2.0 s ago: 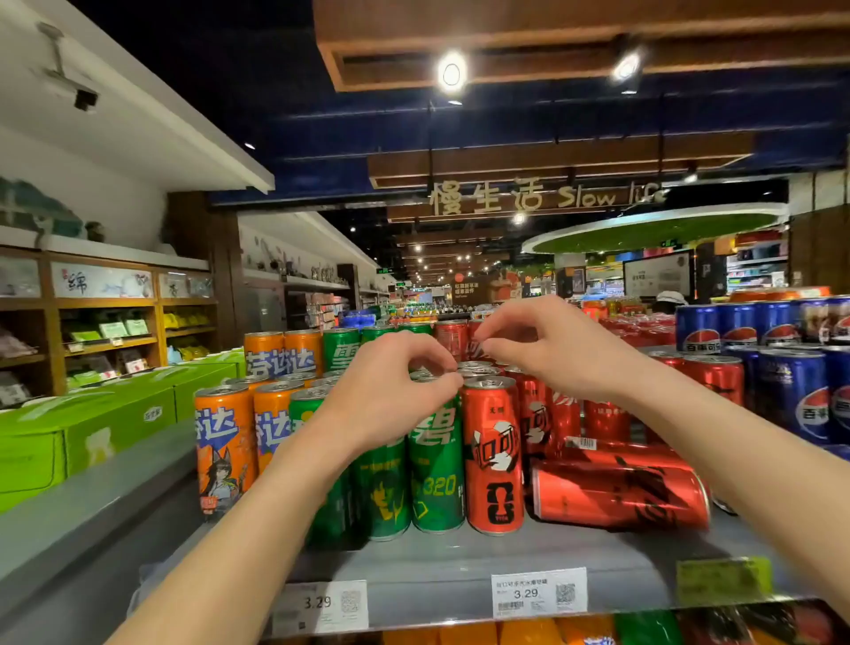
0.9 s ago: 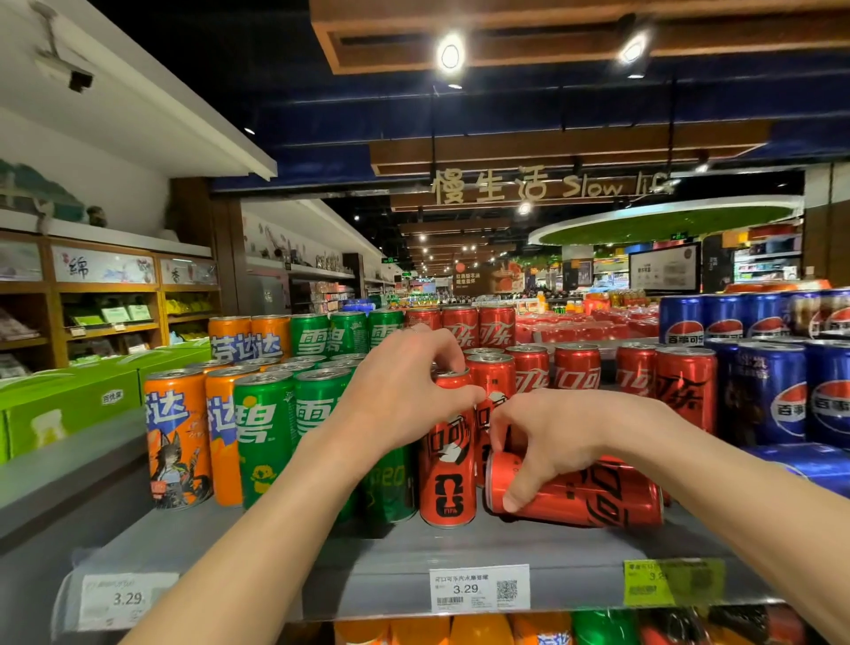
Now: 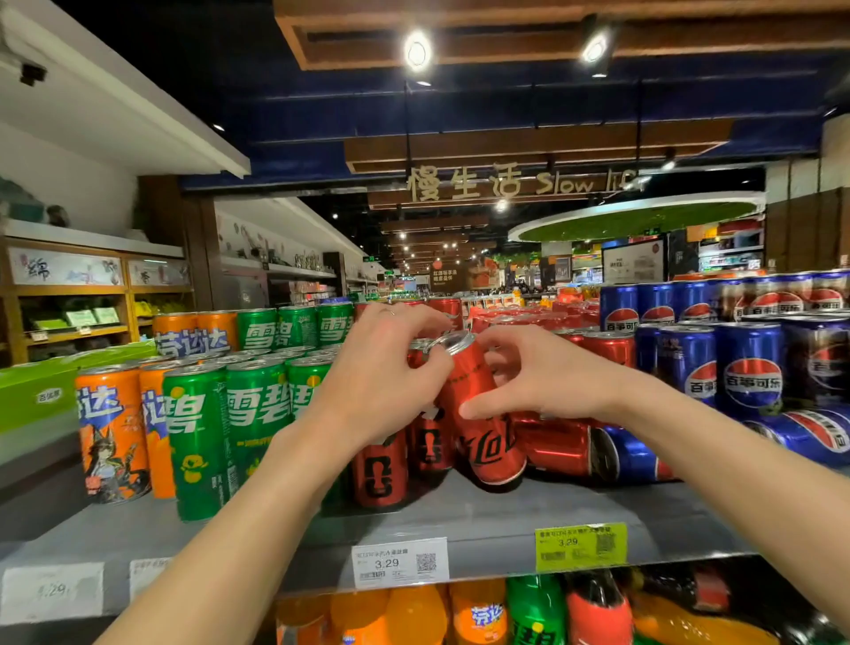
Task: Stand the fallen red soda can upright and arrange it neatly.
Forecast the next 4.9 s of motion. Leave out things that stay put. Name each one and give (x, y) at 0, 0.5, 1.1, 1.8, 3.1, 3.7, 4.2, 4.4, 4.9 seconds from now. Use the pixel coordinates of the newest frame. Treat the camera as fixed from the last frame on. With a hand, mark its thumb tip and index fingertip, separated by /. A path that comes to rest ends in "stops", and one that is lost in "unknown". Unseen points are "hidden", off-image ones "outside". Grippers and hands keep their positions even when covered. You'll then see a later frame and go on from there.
red cola can with black lettering: (481, 410) (477, 369) (476, 376) (442, 432) (440, 439) stops
red cola can with black lettering: (549, 446) (549, 446) (549, 446) (549, 446) (504, 395) (500, 397) (541, 378) (553, 355) (581, 293)
left hand: (443, 344)/(454, 318) (469, 334)/(473, 283) (428, 344)/(440, 322) (442, 343)/(449, 346) (473, 364)/(476, 339) (479, 354)/(476, 319) (532, 360)/(506, 298) (527, 300)/(502, 280) (489, 288)/(473, 327)
right hand: (465, 411)/(456, 361) (480, 418)/(455, 344) (463, 337)/(477, 298) (423, 371)/(440, 342) (464, 384)/(490, 355) (469, 399)/(480, 377) (497, 396)/(496, 343) (506, 376)/(504, 312) (549, 273)/(558, 250)

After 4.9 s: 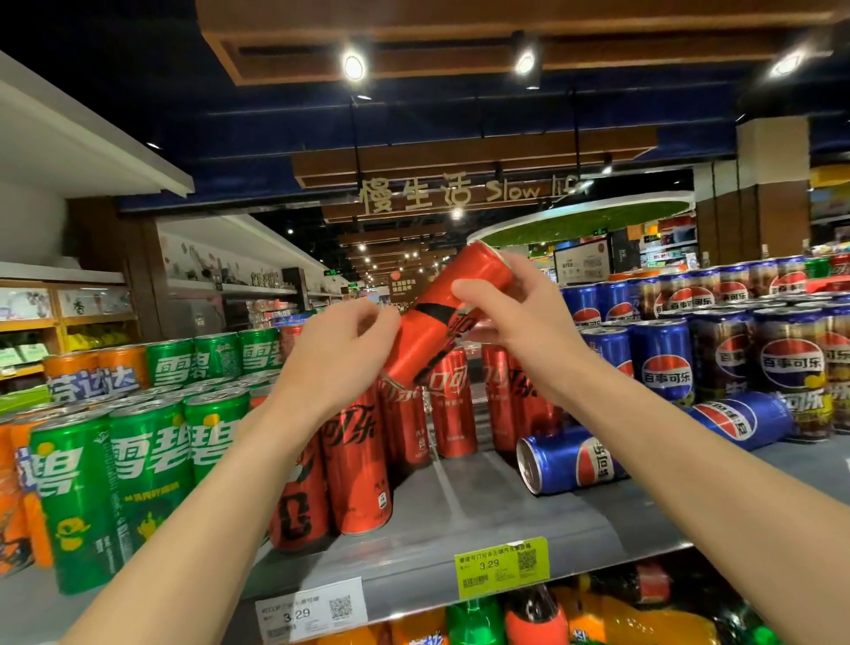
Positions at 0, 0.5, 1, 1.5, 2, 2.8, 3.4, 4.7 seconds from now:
red cola can with black lettering: (446, 314) (402, 416) (393, 434) (393, 434) (393, 434) hidden hidden hidden
red cola can with white lettering: (452, 403) (452, 403) (452, 403) (443, 410) (415, 444) (418, 432) stops
red cola can with black lettering: (537, 403) (537, 403) (537, 403) (537, 403) (537, 403) (537, 403) (537, 403) (544, 375)
red cola can with black lettering: (499, 396) (499, 396) (499, 396) (499, 396) (499, 396) (499, 396) (521, 384) (456, 404)
left hand: (395, 306)/(384, 347) (384, 360)/(383, 321) (410, 350)/(413, 336) (407, 356)/(410, 344) (386, 350)/(393, 342) (450, 320)/(453, 338) (434, 312)/(440, 324) (482, 320)/(480, 319)
right hand: (451, 288)/(464, 263) (387, 391)/(399, 373) (430, 346)/(419, 325) (428, 390)/(442, 340) (397, 404)/(422, 390) (443, 355)/(443, 355) (479, 355)/(493, 338) (509, 378)/(498, 340)

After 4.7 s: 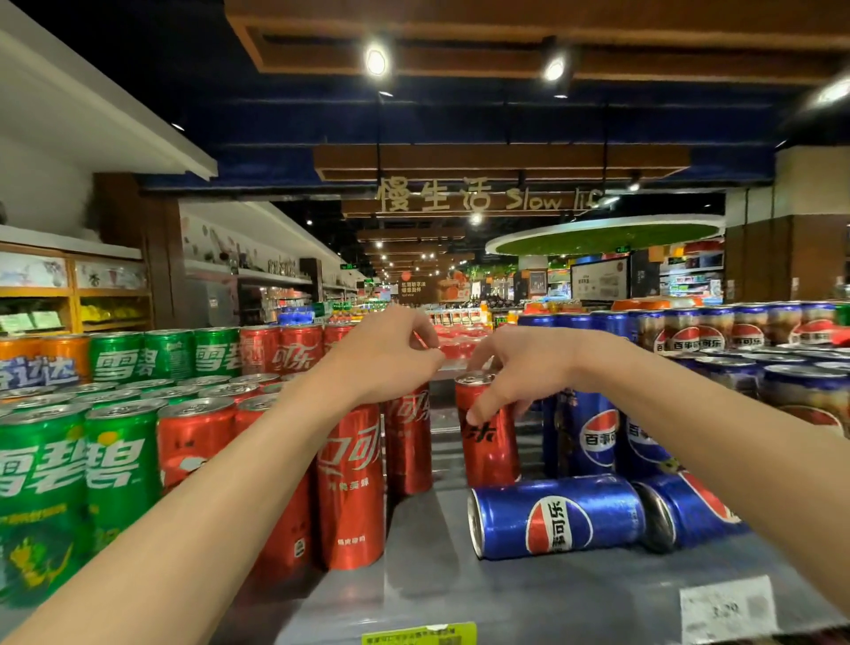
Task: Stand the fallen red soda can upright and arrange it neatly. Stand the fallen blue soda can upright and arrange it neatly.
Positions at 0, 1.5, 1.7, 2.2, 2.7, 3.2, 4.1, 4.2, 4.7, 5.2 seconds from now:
red cola can with black lettering: (487, 432) (443, 436) stops
blue Pepsi can: (556, 517) (556, 517) (546, 518) (556, 477) (540, 474) (573, 450) stops
blue Pepsi can: (697, 508) (697, 508) (697, 508) (697, 508) (743, 506) (710, 452) (707, 419) (714, 424) (714, 457) (723, 463)
left hand: (444, 348)/(444, 346) (595, 442)/(578, 404) (641, 504)/(584, 451) (625, 465)/(589, 397) (568, 427)/(514, 364) (659, 372)/(658, 344) (686, 447)/(719, 376) (707, 444)/(744, 385) (734, 440)/(735, 354) (745, 416)/(746, 350)
right hand: (469, 417)/(469, 369) (584, 411)/(573, 400) (611, 426)/(605, 418) (658, 460)/(632, 430) (696, 540)/(629, 493) (708, 412)/(702, 356) (768, 461)/(727, 397) (741, 471)/(716, 407) (708, 493)/(752, 486) (729, 489)/(701, 430)

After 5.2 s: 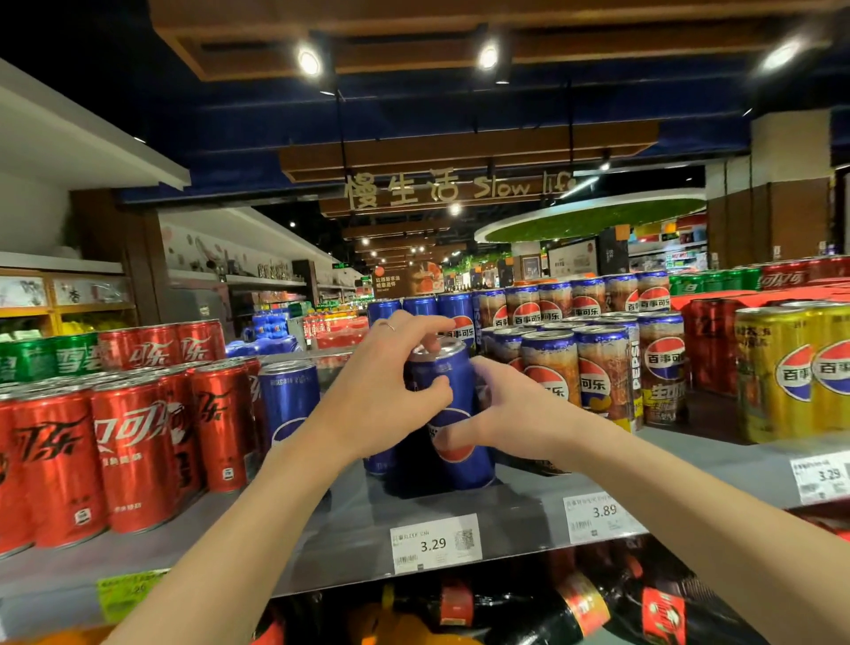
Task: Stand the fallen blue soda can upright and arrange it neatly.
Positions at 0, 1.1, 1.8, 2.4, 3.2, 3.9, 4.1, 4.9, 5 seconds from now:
blue Pepsi can: (291, 412) (291, 412) (291, 412) (297, 439) (386, 426) (391, 440) (387, 425) stops
blue Pepsi can: (452, 419) (449, 408) (450, 417) (439, 447) (453, 417) (452, 417) (455, 420) (460, 386) (460, 386)
brown and yellow Pepsi can: (551, 379) (551, 379) (551, 379) (551, 379) (551, 379) (551, 379) (551, 379) (592, 402) (593, 402)
brown and yellow Pepsi can: (603, 383) (603, 383) (603, 383) (603, 383) (603, 383) (603, 383) (603, 383) (633, 394) (632, 393)
left hand: (444, 376)/(457, 318) (463, 402)/(431, 379) (400, 358)/(407, 327) (330, 375)/(321, 336) (409, 358)/(389, 346) (414, 351)/(404, 323) (450, 303)/(441, 289) (590, 338)/(566, 324) (589, 343)/(567, 326)
right hand: (444, 440)/(439, 392) (425, 368)/(440, 329) (398, 329)/(402, 292) (334, 353)/(329, 344) (407, 363)/(423, 329) (419, 392)/(451, 304) (419, 384)/(449, 305) (595, 338)/(606, 326) (595, 343)/(608, 327)

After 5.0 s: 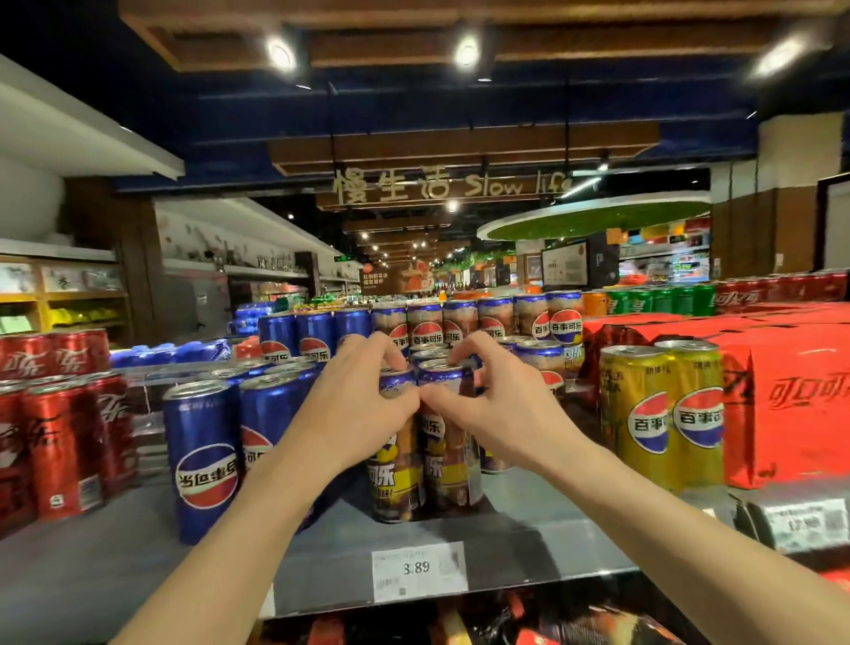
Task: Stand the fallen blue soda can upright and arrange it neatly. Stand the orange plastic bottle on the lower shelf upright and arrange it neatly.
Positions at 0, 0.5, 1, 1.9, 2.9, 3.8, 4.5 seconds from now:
brown and yellow Pepsi can: (394, 452) (376, 455) (302, 486) (58, 589) hidden hidden hidden
brown and yellow Pepsi can: (449, 442) (431, 441) (351, 466) (351, 466) hidden hidden hidden
left hand: (424, 381)/(407, 360) (403, 374)/(389, 355) (342, 358)/(350, 363) outside outside outside outside
right hand: (421, 383)/(449, 363) (409, 379)/(427, 358) (352, 367)/(346, 371) outside outside outside outside

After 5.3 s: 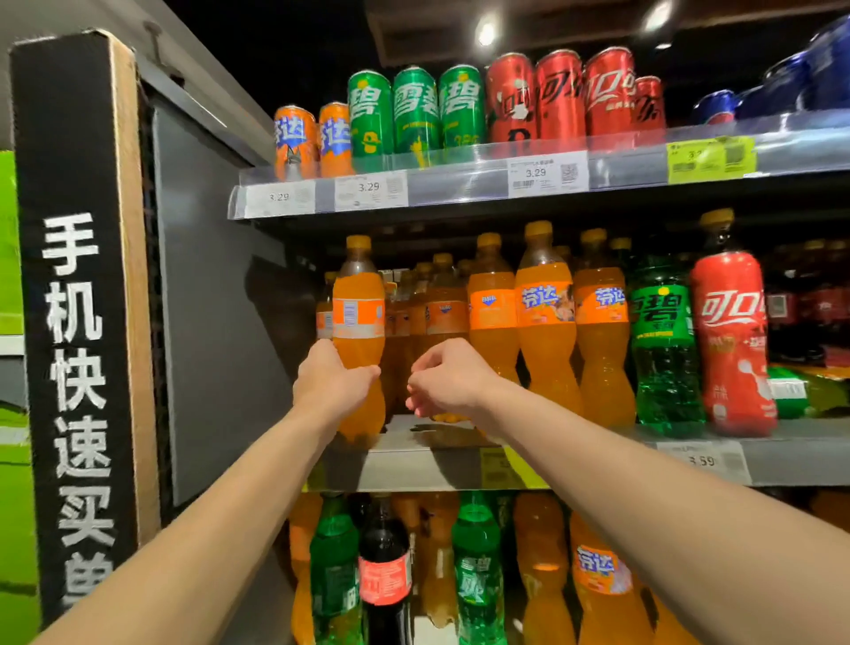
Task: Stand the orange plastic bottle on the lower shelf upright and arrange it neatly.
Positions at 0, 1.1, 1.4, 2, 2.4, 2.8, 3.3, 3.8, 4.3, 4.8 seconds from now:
orange Fanta bottle: (359, 339) (322, 333) (322, 333) (322, 333) hidden hidden hidden hidden hidden hidden
orange Fanta bottle: (446, 322) (446, 322) (445, 334) (377, 338) (307, 339) (304, 336) (306, 343) stops
orange Fanta bottle: (493, 323) (493, 323) (493, 323) (493, 323) (493, 323) (493, 323) (491, 334) (456, 336) (376, 338) (380, 336)
orange Fanta bottle: (546, 326) (546, 326) (546, 326) (546, 326) (546, 326) (546, 326) (546, 326) (524, 331) (476, 331) (458, 336)
left hand: (381, 355)/(346, 340) (386, 345)/(392, 346) (452, 365)/(427, 347) (393, 368)/(364, 357) (324, 363)/(296, 348) (338, 349)/(332, 349) (501, 347)/(474, 335) (477, 359)/(447, 347) (393, 363)/(363, 355) (381, 372)/(368, 360)
right hand: (413, 380)/(409, 373) (394, 369)/(387, 359) (457, 370)/(445, 360) (375, 392)/(378, 376) (314, 391)/(319, 378) (348, 389)/(345, 371) (508, 331)/(505, 349) (504, 357)/(539, 364) (460, 362)/(487, 362) (445, 366)/(467, 357)

